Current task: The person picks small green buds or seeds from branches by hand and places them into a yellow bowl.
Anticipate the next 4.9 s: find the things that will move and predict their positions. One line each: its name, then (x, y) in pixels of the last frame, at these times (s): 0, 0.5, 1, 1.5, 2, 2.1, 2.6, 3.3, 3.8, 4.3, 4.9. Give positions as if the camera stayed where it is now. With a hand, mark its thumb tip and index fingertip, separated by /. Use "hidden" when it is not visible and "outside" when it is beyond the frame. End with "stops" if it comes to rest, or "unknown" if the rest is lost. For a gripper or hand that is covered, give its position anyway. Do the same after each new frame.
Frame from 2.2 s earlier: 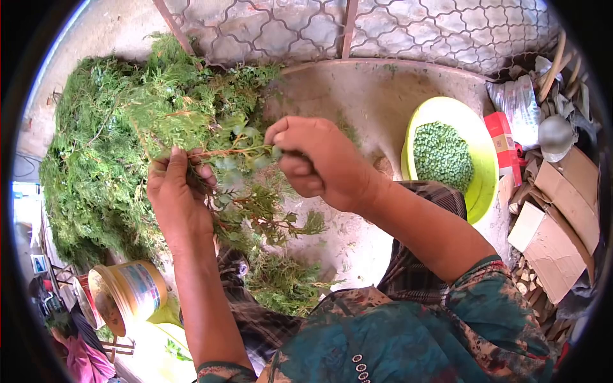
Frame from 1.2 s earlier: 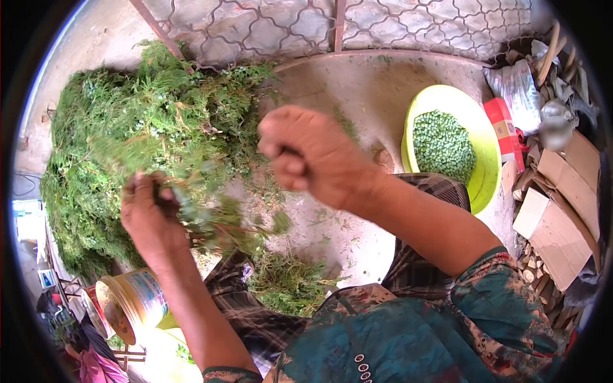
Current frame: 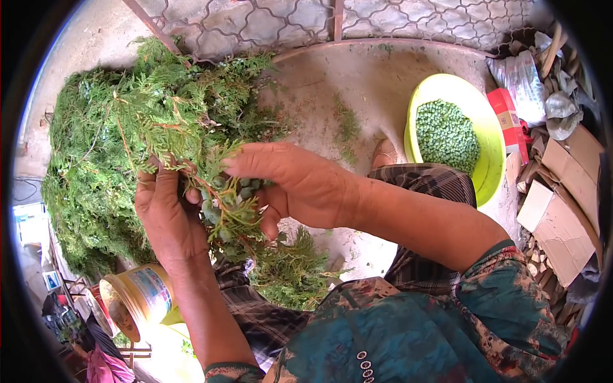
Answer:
green cypress branch with buds: (194, 174) (195, 172) (184, 180) (205, 166) (202, 167) (178, 180) (212, 155) (199, 150) (195, 150) (184, 151) (182, 153)
left hand: (166, 157)/(168, 159) (171, 158)/(172, 160) (142, 164)/(143, 165) (172, 151)/(171, 158) (161, 154)/(163, 160) (143, 162)/(145, 167) (176, 146)/(180, 149) (198, 144)/(195, 151) (202, 143)/(193, 149) (185, 141)/(179, 147) (169, 146)/(163, 150)
right hand: (234, 162)/(227, 180) (222, 175)/(218, 186) (257, 147)/(256, 157) (246, 171)/(235, 188) (235, 172)/(241, 187) (248, 162)/(251, 176) (492, 39)/(486, 39) (236, 170)/(241, 173) (236, 165)/(245, 190) (248, 183)/(249, 204) (259, 178)/(239, 187)

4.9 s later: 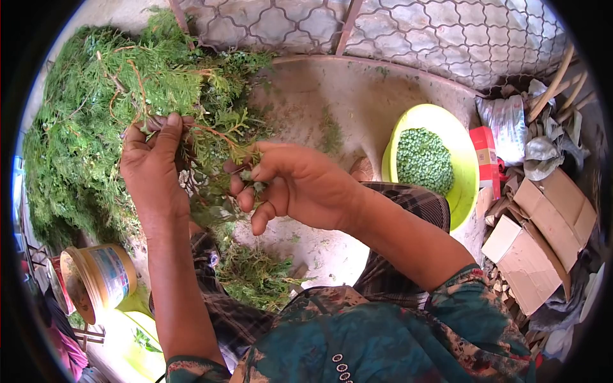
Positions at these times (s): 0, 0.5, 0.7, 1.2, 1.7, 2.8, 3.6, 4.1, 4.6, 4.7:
green cypress branch with buds: (184, 124) (178, 140) (186, 148) (186, 142) (189, 141) (208, 143) (223, 136) (208, 136) (223, 132) (226, 133)
handful of green buds: (253, 180) (259, 175) (266, 165) (286, 138) (218, 174) (263, 178) hidden hidden hidden hidden
left hand: (170, 115)/(162, 119) (157, 123)/(160, 125) (166, 123)/(170, 126) (173, 124)/(178, 130) (183, 125)/(185, 131) (206, 128)/(198, 122) (222, 127)/(208, 121) (208, 124)/(198, 119) (222, 124)/(211, 117) (224, 125)/(217, 117)
right hand: (258, 165)/(235, 171) (257, 136)/(235, 161) (242, 159)/(238, 165) (265, 119)/(258, 129) (231, 184)/(229, 169) (246, 138)/(231, 151) (411, 121)/(410, 106) (310, 82)/(298, 88) (277, 132)/(279, 145) (276, 131)/(279, 144)

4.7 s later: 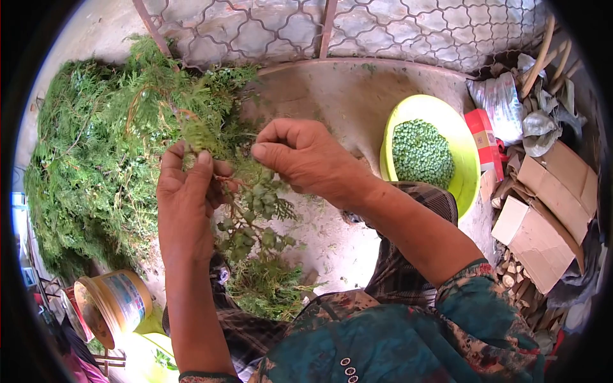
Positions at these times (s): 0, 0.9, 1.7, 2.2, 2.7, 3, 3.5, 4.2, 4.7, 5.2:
green cypress branch with buds: (211, 158) (215, 164) (213, 166) (230, 160) (217, 168) (228, 161) (214, 167) (199, 165) (203, 167) (191, 164)
handful of green buds: hidden hidden (255, 164) (277, 140) hidden hidden hidden hidden hidden hidden
handful of green buds: hidden hidden hidden hidden hidden hidden hidden (255, 200) (274, 189) (298, 175)
left hand: (207, 151)/(201, 143) (229, 173)/(203, 152) (214, 163)/(202, 156) (243, 161)/(221, 150) (223, 164)/(201, 155) (238, 156)/(212, 148) (228, 165)/(198, 151) (195, 147)/(181, 145) (195, 147)/(182, 147) (180, 144)/(162, 139)
right hand: (257, 150)/(263, 161) (299, 91)/(295, 106) (229, 196)/(247, 149) (258, 139)/(261, 132) (463, 140)/(470, 135) (336, 154)/(335, 139) (248, 178)/(257, 172) (266, 171)/(263, 175) (248, 195)/(251, 185) (285, 143)/(293, 170)

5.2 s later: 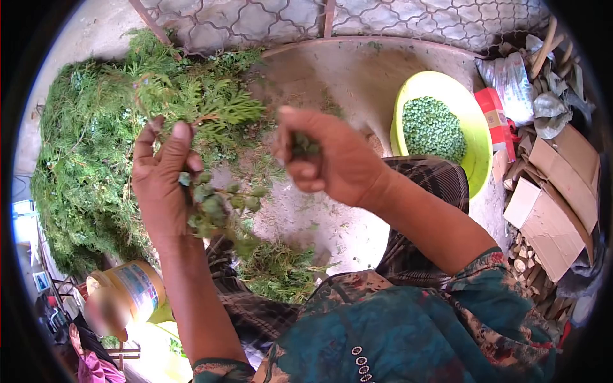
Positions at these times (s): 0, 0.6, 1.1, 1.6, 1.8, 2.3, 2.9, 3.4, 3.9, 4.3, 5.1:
green cypress branch with buds: (193, 142) (216, 141) (206, 138) (206, 133) (204, 132) (193, 133) (217, 131) (192, 123) (185, 146) (186, 127) (169, 140)
handful of green buds: (305, 146) hidden hidden hidden (242, 179) (255, 174) (269, 168) hidden hidden hidden hidden
left hand: (180, 121)/(164, 120) (222, 121)/(205, 112) (222, 128)/(198, 118) (218, 125)/(192, 126) (213, 123)/(189, 123) (174, 117)/(162, 119) (224, 125)/(208, 122) (170, 120)/(169, 117) (163, 120)/(160, 118) (178, 125)/(165, 118) (161, 131)/(153, 123)
right hand: (290, 113)/(299, 140) (242, 170)/(238, 181) (242, 145)/(242, 175) (219, 183)/(226, 175) (215, 194)/(226, 177) (229, 170)/(238, 182) (244, 163)/(247, 163) (280, 136)/(278, 140) (464, 136)/(472, 125) (273, 193)/(260, 141) (215, 166)/(213, 157)

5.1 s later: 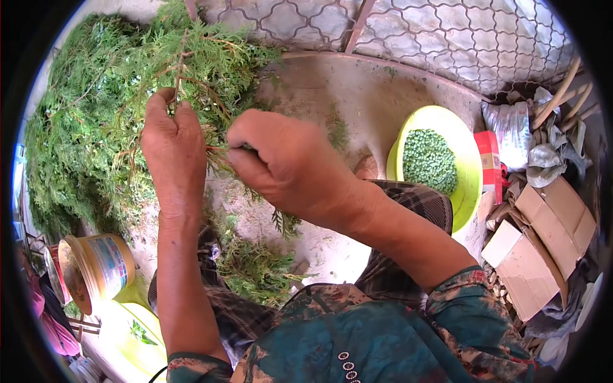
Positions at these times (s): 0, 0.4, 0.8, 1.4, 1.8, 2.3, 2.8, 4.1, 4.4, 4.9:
green cypress branch with buds: (192, 115) (198, 116) (174, 127) (187, 110) (186, 119) (169, 127) (165, 138) (159, 140) (129, 138) (146, 96)
handful of green buds: hidden hidden (291, 143) (241, 200) hidden hidden hidden hidden (240, 272) hidden
left hand: (182, 104)/(173, 94) (181, 98)/(172, 89) (152, 100)/(151, 95) (169, 90)/(168, 82) (166, 96)/(173, 85) (147, 108)/(152, 118) (142, 109)/(147, 122) (130, 112)/(139, 109) (125, 130)/(127, 129) (132, 99)/(142, 84)
right hand: (238, 154)/(239, 144) (260, 149)/(249, 140) (285, 110)/(277, 127) (232, 153)/(225, 199) (201, 214)/(204, 189) (219, 188)/(222, 190) (232, 181)/(246, 201) (202, 203)/(210, 227) (221, 264)/(217, 270) (281, 168)/(276, 190)

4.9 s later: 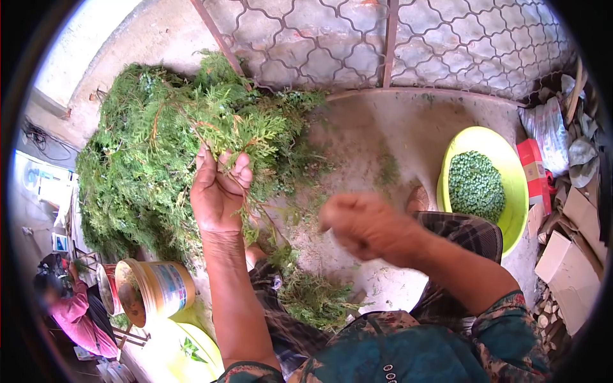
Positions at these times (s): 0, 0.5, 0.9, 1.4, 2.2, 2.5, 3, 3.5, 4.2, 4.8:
green cypress branch with buds: (216, 153) (169, 191) hidden hidden hidden hidden hidden hidden hidden hidden
left hand: (204, 156)/(210, 143) (166, 203)/(167, 197) (196, 283)/(192, 282) (209, 294)/(206, 294) (271, 212)/(271, 216) (298, 214)/(296, 212) (299, 217)/(297, 216) (343, 195)/(342, 194) (319, 170)/(311, 168) (332, 178)/(332, 178)
right hand: (330, 214)/(328, 229) (498, 194)/(507, 177) (461, 195)/(457, 177) (452, 204)/(451, 188) (398, 191)/(394, 188) (379, 199)/(378, 200) (369, 198)/(366, 200) (369, 186)/(365, 195) (374, 190)/(376, 198) (372, 173)/(369, 179)

